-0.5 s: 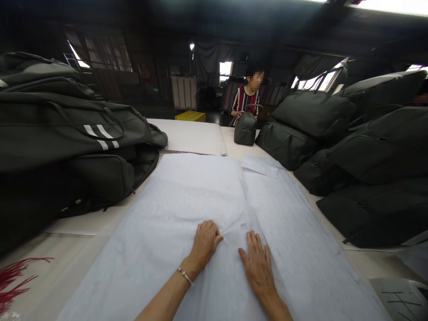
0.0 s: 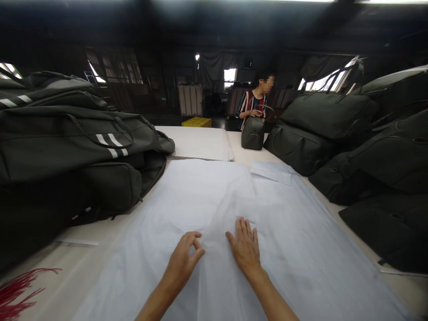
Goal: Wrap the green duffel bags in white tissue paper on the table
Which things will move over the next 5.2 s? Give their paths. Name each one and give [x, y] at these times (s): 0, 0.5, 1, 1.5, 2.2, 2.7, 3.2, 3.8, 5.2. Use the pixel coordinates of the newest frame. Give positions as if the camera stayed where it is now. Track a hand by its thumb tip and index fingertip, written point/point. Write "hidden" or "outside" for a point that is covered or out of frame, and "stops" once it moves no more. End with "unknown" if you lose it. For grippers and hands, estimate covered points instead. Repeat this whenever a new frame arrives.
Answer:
white tissue paper sheets: [187, 223] [198, 218] [200, 215] [201, 217] [196, 215] stops
left hand: [201, 249]/[199, 254] [235, 254]/[233, 226] [244, 234]/[240, 216] [222, 235]/[221, 212] [221, 234]/[219, 212] [224, 245]/[218, 221] [232, 235]/[226, 213] [229, 235]/[224, 213] [227, 243]/[226, 220]
right hand: [231, 233]/[238, 221] [236, 226]/[236, 216] [245, 230]/[246, 217] [254, 233]/[255, 219] [256, 230]/[250, 215] [246, 225]/[250, 213] [247, 229]/[250, 216] [246, 232]/[248, 218] [245, 225]/[247, 213]

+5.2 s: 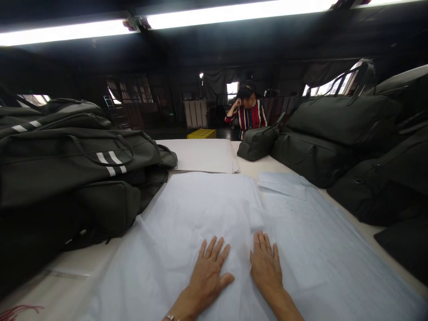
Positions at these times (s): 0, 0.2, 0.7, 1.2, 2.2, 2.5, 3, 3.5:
left hand: [233, 277]/[231, 246] [222, 287]/[222, 253] [223, 291]/[219, 261] [235, 266]/[232, 245] [247, 271]/[242, 237] [246, 268]/[241, 235] [247, 274]/[243, 240] [245, 273]/[243, 238]
right hand: [255, 252]/[257, 235] [245, 256]/[253, 239] [240, 252]/[241, 235] [249, 253]/[241, 239] [255, 248]/[253, 235] [255, 253]/[257, 239] [255, 251]/[257, 237] [237, 231]/[239, 218]

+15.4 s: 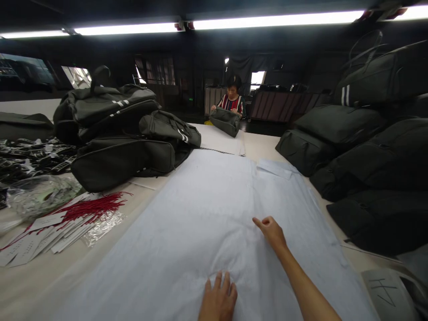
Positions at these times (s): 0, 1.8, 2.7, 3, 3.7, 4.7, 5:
white tissue paper sheets: [199, 205] [199, 205] [199, 205] [199, 205] [199, 205] [195, 222] [193, 231]
left hand: [233, 304]/[236, 287] outside outside outside [219, 272]/[221, 242] [193, 294]/[202, 269] outside
right hand: [260, 223]/[265, 230] outside [235, 309]/[247, 305] [246, 301]/[259, 312] [249, 270]/[255, 251] [252, 319]/[252, 281] outside

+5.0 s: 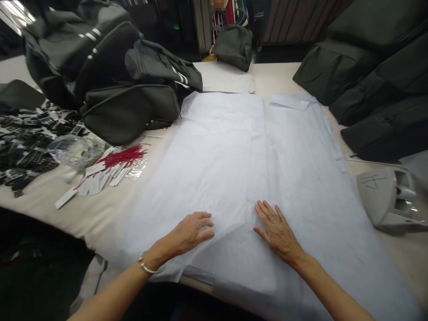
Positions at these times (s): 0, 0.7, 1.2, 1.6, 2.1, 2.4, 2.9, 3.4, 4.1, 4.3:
white tissue paper sheets: [209, 160] [206, 171] [202, 172] [202, 172] [201, 174] [200, 175] [201, 176] [200, 173] [197, 177] [199, 176]
left hand: [214, 236]/[214, 227] [210, 299]/[216, 274] [199, 277]/[204, 250] [188, 273]/[191, 246] [211, 306]/[220, 277] [216, 309]/[225, 280] [219, 311]/[228, 285] [199, 283]/[218, 284] [187, 297]/[214, 285] [193, 295]/[219, 289]
right hand: [255, 227]/[254, 208] outside/[257, 303] [263, 314]/[253, 293] outside/[260, 300] outside/[241, 311] outside/[240, 316] outside/[241, 309] outside/[239, 311] stops

